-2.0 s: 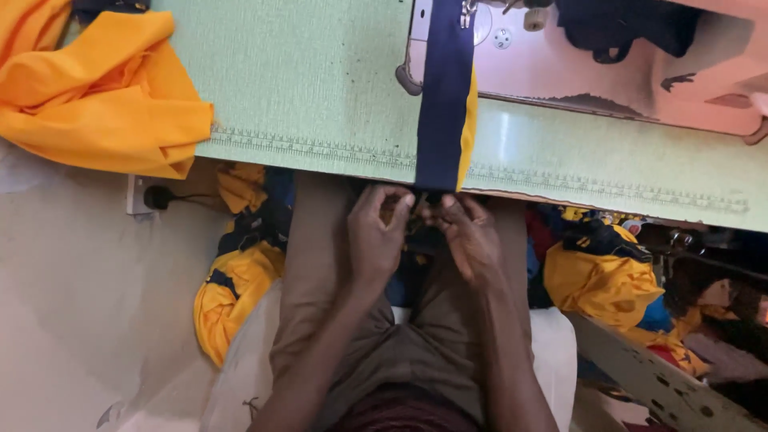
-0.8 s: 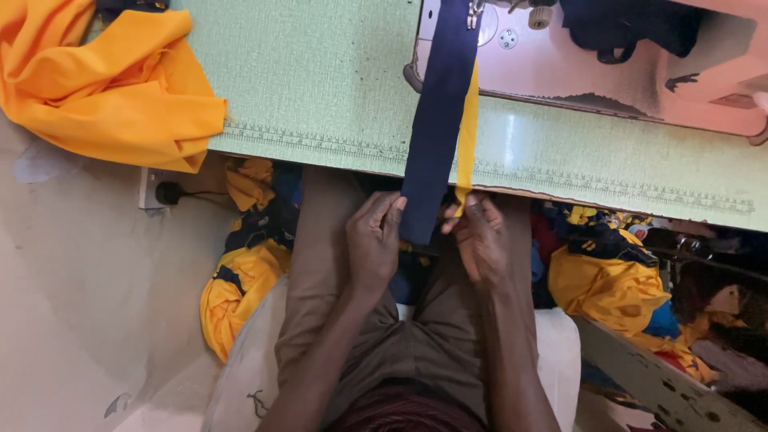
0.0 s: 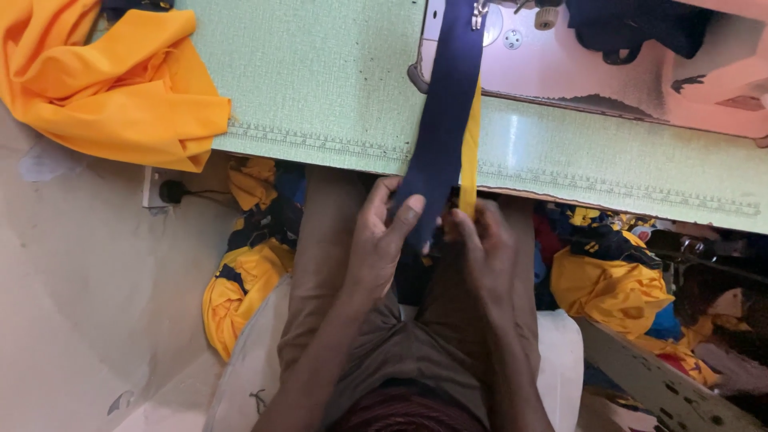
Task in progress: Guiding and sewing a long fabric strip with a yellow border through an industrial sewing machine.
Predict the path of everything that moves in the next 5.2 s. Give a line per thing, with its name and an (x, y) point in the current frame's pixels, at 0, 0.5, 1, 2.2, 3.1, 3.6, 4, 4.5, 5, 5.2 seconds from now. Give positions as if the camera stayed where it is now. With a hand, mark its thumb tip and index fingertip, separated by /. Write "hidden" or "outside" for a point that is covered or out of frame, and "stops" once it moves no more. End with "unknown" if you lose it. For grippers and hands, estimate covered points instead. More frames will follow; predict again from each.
long navy fabric strip: (444, 120) (439, 128) (440, 123) (447, 129) (446, 122) (457, 49) (454, 34) (443, 98) (447, 141) (437, 123)
narrow yellow trim strip: (470, 156) (450, 192) (453, 173) hidden hidden hidden hidden (471, 157) (475, 161) (469, 156)
left hand: (414, 198)/(410, 192) (444, 223)/(442, 218) (447, 222)/(438, 227) (436, 215)/(427, 222) (463, 154)/(473, 81) (447, 123)/(461, 87) (445, 97)/(468, 64) (413, 209)/(428, 198) (407, 217)/(415, 232) (400, 206)/(409, 206)
right hand: (453, 215)/(448, 215) (428, 293)/(434, 303) (447, 213)/(444, 201) (439, 219)/(438, 210) (432, 231)/(440, 229) (433, 161)/(441, 144) (454, 103)/(459, 85) (451, 223)/(455, 221) (440, 216)/(442, 226) (434, 216)/(436, 217)

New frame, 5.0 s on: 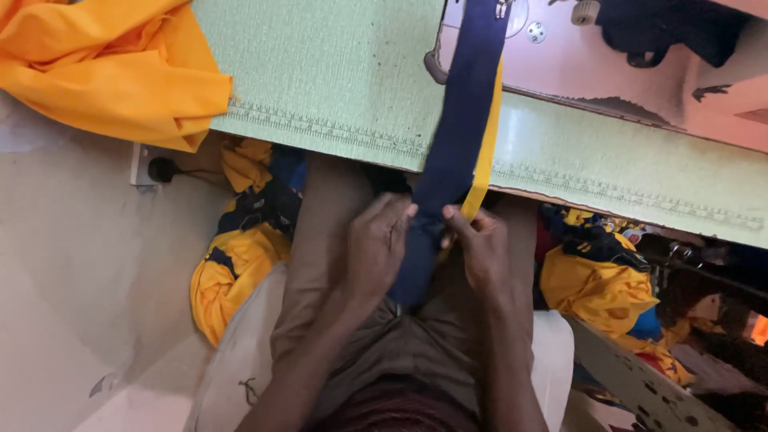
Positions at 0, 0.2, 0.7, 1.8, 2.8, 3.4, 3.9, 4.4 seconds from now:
long navy fabric strip: (462, 132) (453, 111) (457, 124) (461, 120) (464, 127) (466, 124) (463, 125) (481, 46)
narrow yellow trim strip: (487, 154) (481, 148) (487, 168) hidden hidden hidden (442, 230) (460, 160)
left hand: (416, 210)/(422, 225) (410, 198)/(418, 198) (425, 215)/(434, 204) (455, 207)/(454, 201) (456, 214)/(449, 218) (447, 226)/(435, 209) (468, 152)/(489, 80) (471, 125)/(497, 67)
right hand: (446, 209)/(448, 219) (440, 209)/(442, 210) (476, 242)/(474, 237) (453, 207)/(458, 198) (454, 229)/(454, 219) (452, 227)/(450, 222) (441, 232)/(446, 228) (450, 164)/(466, 138)

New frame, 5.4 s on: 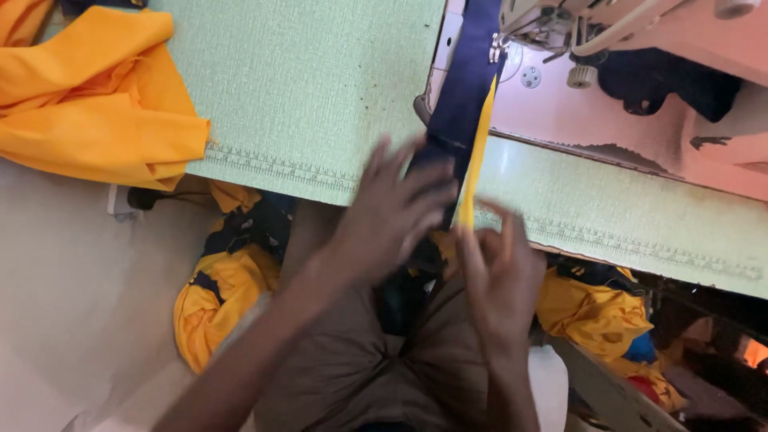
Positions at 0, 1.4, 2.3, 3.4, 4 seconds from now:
long navy fabric strip: (456, 118) (443, 169) (456, 167) (459, 172) (473, 129)
narrow yellow trim strip: (478, 156) (464, 215) hidden hidden hidden
left hand: (437, 212)/(462, 188) (457, 270)/(451, 260) (450, 247)/(449, 246) (466, 205)/(477, 151) (468, 144)/(482, 105)
right hand: (459, 225)/(473, 199) (435, 337)/(439, 340) (446, 243)/(451, 234) (437, 281)/(431, 280) (453, 199)/(460, 174)

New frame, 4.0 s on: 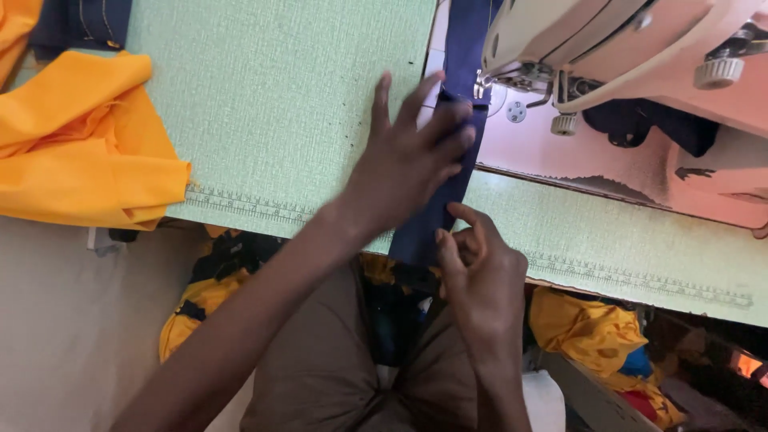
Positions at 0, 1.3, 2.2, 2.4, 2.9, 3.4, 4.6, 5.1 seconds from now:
long navy fabric strip: (460, 162) (440, 197) (444, 298) (445, 241) (431, 176) (436, 190) (438, 182) (436, 182)
narrow yellow trim strip: hidden (468, 249) (532, 312) (474, 272) (460, 219) (444, 264) (452, 226) (450, 231)
left hand: (456, 175)/(468, 138) (410, 308)/(410, 304) outside (423, 426)/(387, 411) (408, 282)/(402, 279) (439, 305)/(433, 295) (432, 284)/(425, 290) (427, 286)/(423, 283)
right hand: (441, 235)/(448, 208) (439, 294)/(437, 297) (505, 292)/(513, 304) (448, 304)/(451, 317) (420, 287)/(429, 284) (404, 382)/(417, 377) (435, 265)/(440, 263) (437, 268)/(433, 267)

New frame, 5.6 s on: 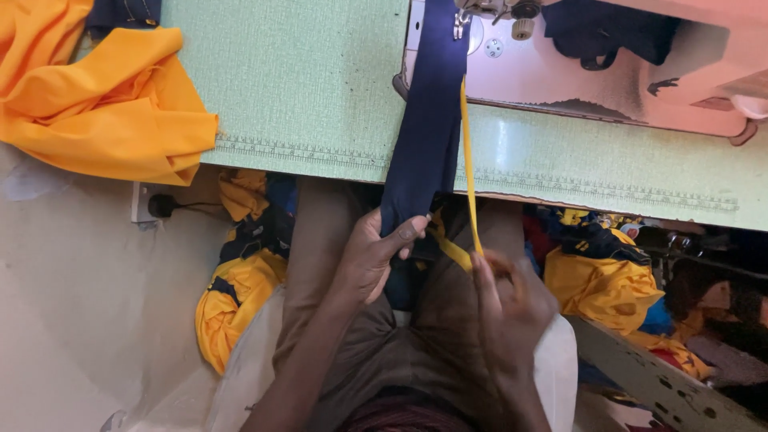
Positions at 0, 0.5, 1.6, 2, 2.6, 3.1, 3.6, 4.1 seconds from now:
long navy fabric strip: (427, 126) (425, 123) (429, 131) (427, 129) (436, 134) (437, 143) (442, 138) (432, 114)
narrow yellow trim strip: (470, 180) (439, 201) (440, 198) (444, 179) hidden hidden hidden hidden
left hand: (423, 218)/(420, 219) (435, 220)/(434, 221) (442, 223)/(432, 228) (426, 198)/(425, 193) (442, 209)/(437, 211) (433, 219)/(415, 242) (441, 156)/(439, 118) (449, 141)/(455, 74)
right hand: (469, 257)/(474, 258) (433, 275)/(433, 266) (448, 217)/(440, 212) (437, 214)/(441, 210) (432, 211)/(437, 200) (436, 230)/(433, 221) (434, 231)/(431, 230) (427, 215)/(429, 225)

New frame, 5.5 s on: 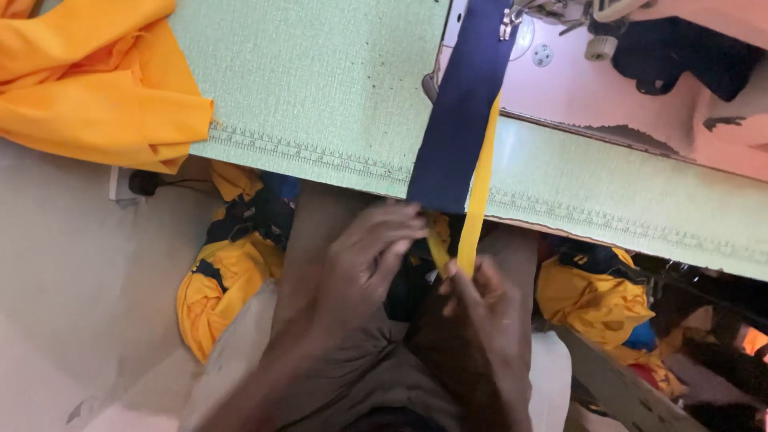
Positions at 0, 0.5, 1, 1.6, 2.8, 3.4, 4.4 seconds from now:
long navy fabric strip: (460, 118) (463, 160) (456, 158) (457, 159) (467, 149) (467, 154) (467, 115)
narrow yellow trim strip: (479, 192) (492, 182) (485, 210) (471, 204) hidden hidden (451, 212)
left hand: (423, 236)/(443, 227) (413, 241)/(421, 246) (445, 256)/(440, 243) (464, 251)/(460, 256) (465, 229)/(459, 229) (447, 243)/(435, 247) (484, 137)/(504, 73)
right hand: (452, 256)/(452, 265) (455, 239)/(454, 236) (475, 310)/(479, 313) (449, 288)/(449, 279) (448, 221)/(460, 206) (454, 252)/(449, 239) (441, 214)/(452, 193)

